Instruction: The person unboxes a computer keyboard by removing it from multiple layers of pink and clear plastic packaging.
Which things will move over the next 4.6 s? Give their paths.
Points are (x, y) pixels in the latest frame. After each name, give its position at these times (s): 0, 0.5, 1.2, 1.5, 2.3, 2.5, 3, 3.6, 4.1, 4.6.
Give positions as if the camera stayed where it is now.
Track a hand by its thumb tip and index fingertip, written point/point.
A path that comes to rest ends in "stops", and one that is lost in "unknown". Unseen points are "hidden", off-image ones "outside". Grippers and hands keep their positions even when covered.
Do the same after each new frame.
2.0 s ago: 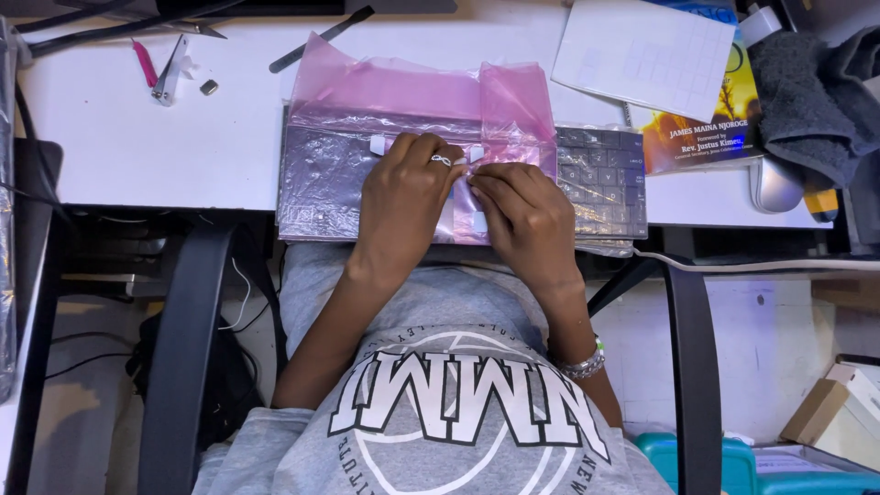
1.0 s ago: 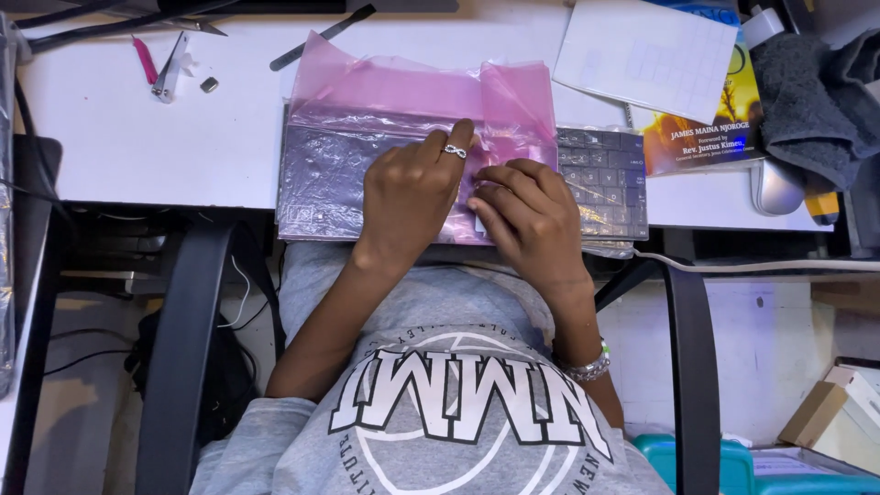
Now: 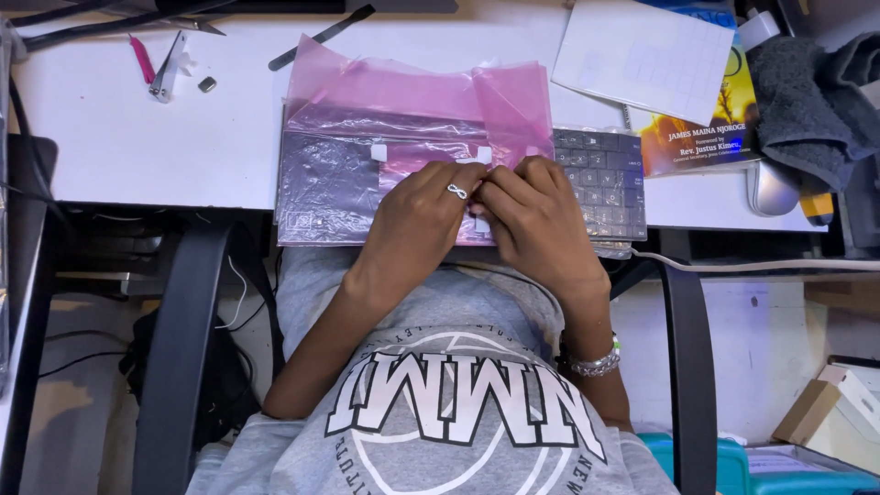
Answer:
left hand: (462, 195)/(482, 173) (472, 222)/(474, 198) (465, 220)/(474, 190) (464, 219)/(472, 189) (462, 218)/(477, 183) stops
right hand: (473, 204)/(490, 208) (482, 228)/(494, 216) (488, 218)/(493, 207) (483, 218)/(491, 209) (478, 221)/(488, 216) (477, 219)/(488, 214) (476, 220)/(487, 214) (481, 222)/(493, 214) (502, 214)/(507, 212) (505, 206)/(515, 188)

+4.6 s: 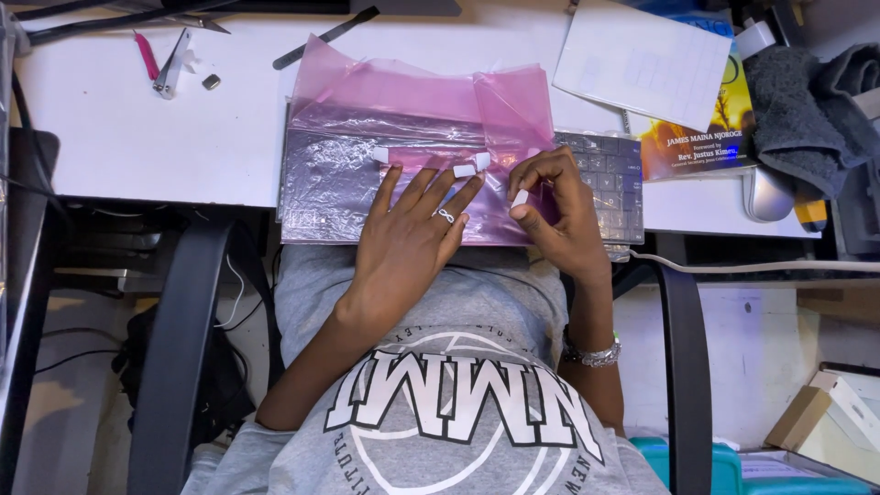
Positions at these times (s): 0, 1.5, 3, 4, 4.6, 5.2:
right hand: (509, 206)/(519, 189) (527, 201)/(527, 182) (525, 191)/(522, 187) stops

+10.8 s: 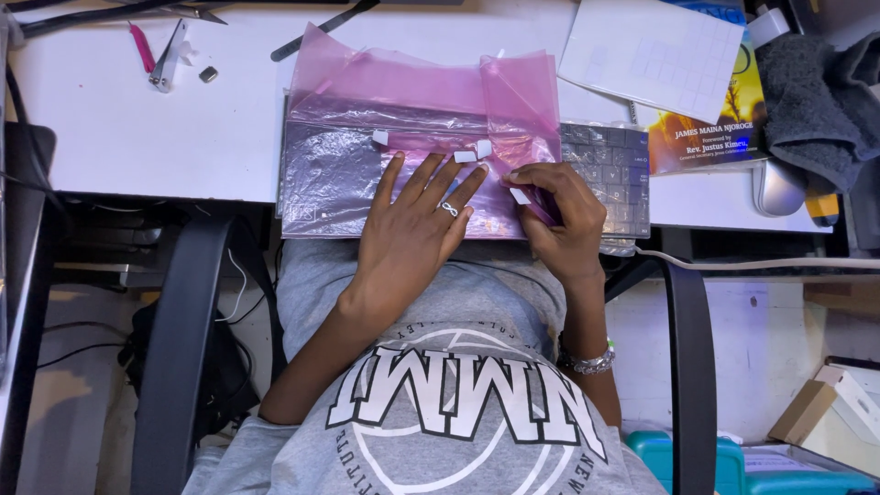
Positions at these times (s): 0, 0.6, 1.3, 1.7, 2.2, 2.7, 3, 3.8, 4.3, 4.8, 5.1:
pink plastic wrap: (428, 132) (427, 133) (426, 134) (428, 128) (431, 131) (465, 137) stops
left hand: (471, 212)/(483, 172) (470, 212)/(483, 174) (494, 161)/(479, 143) (486, 145)/(470, 146) (485, 148)/(473, 135) (479, 152)/(475, 137) (487, 136)/(489, 131) (508, 155)/(506, 144) (511, 140)/(513, 140) (528, 146)/(531, 148) (523, 148)/(525, 152)
right hand: (529, 198)/(516, 185) (538, 171)/(550, 168) (494, 171)/(508, 152) (497, 157)/(508, 155) (548, 145)/(553, 149) (648, 158)/(671, 160) (653, 162)/(676, 163) (539, 160)/(556, 133) (545, 152)/(548, 143) (555, 167)/(558, 164) (557, 174)/(553, 162)

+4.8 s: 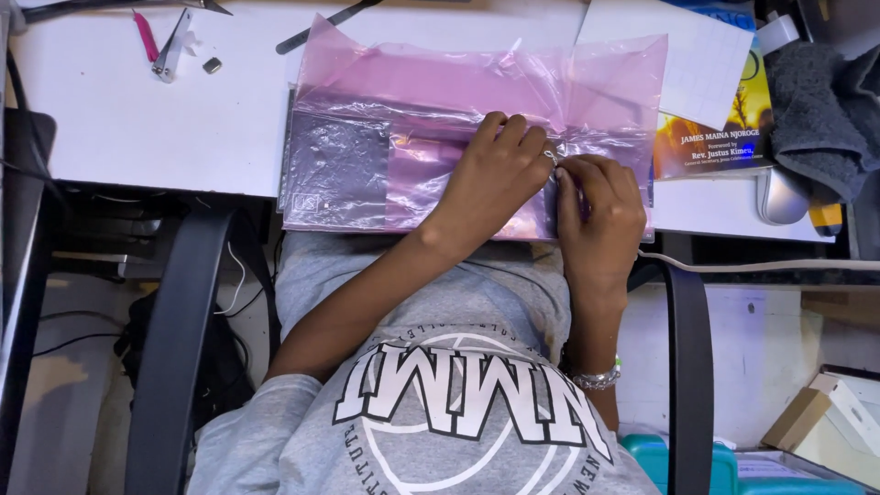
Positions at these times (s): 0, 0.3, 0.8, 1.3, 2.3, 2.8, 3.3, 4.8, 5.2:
left hand: (534, 149)/(536, 151) (528, 151)/(531, 154) (535, 155)/(535, 161) (533, 150)/(536, 153) (524, 159)/(531, 158) (562, 139)/(536, 115) (573, 239)/(558, 233) (381, 190)/(362, 132) (334, 121)/(327, 97)
right hand: (561, 170)/(563, 167) (563, 177)/(558, 165) (567, 196)/(547, 181) (567, 198)/(543, 183) (561, 195)/(541, 186) (565, 198)/(547, 193) (554, 195)/(544, 177) (511, 216)/(517, 177) (519, 229)/(492, 220)

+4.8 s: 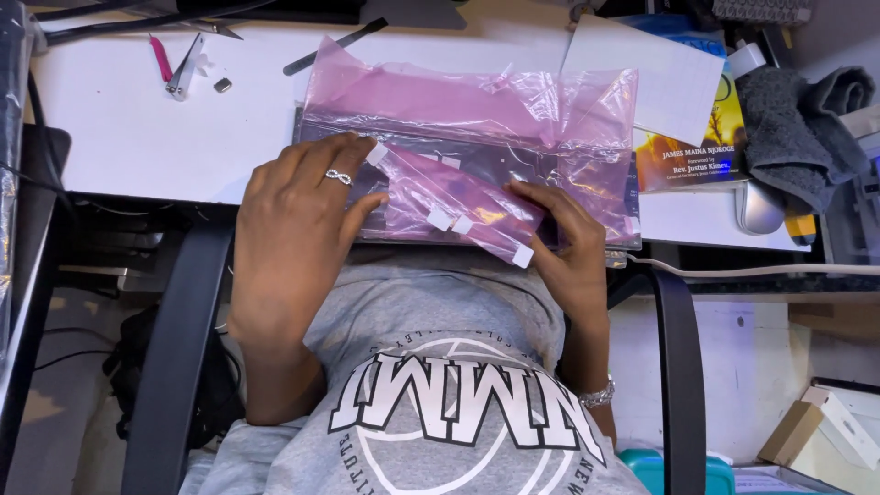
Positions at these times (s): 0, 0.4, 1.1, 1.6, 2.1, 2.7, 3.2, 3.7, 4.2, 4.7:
pink plastic wrap: (469, 151) (469, 150) (468, 153) (466, 157) (469, 155) (459, 152) (445, 138) (445, 150) stops
left hand: (385, 198)/(368, 143) (340, 134)/(334, 113) (419, 196)/(417, 134) (417, 183)/(412, 131) (403, 159)/(387, 113) (384, 158)/(367, 109) (383, 163)/(345, 121) (466, 221)/(455, 163) (496, 228)/(466, 157) (396, 317)/(416, 202)
right hand: (507, 223)/(512, 186) (514, 236)/(488, 227) (516, 266)/(504, 256) (494, 270)/(493, 271) (501, 245)/(494, 249) (509, 225)/(501, 221) (541, 198)/(541, 178) (608, 194)/(610, 194) (549, 263)/(550, 233) (469, 268)/(469, 201)

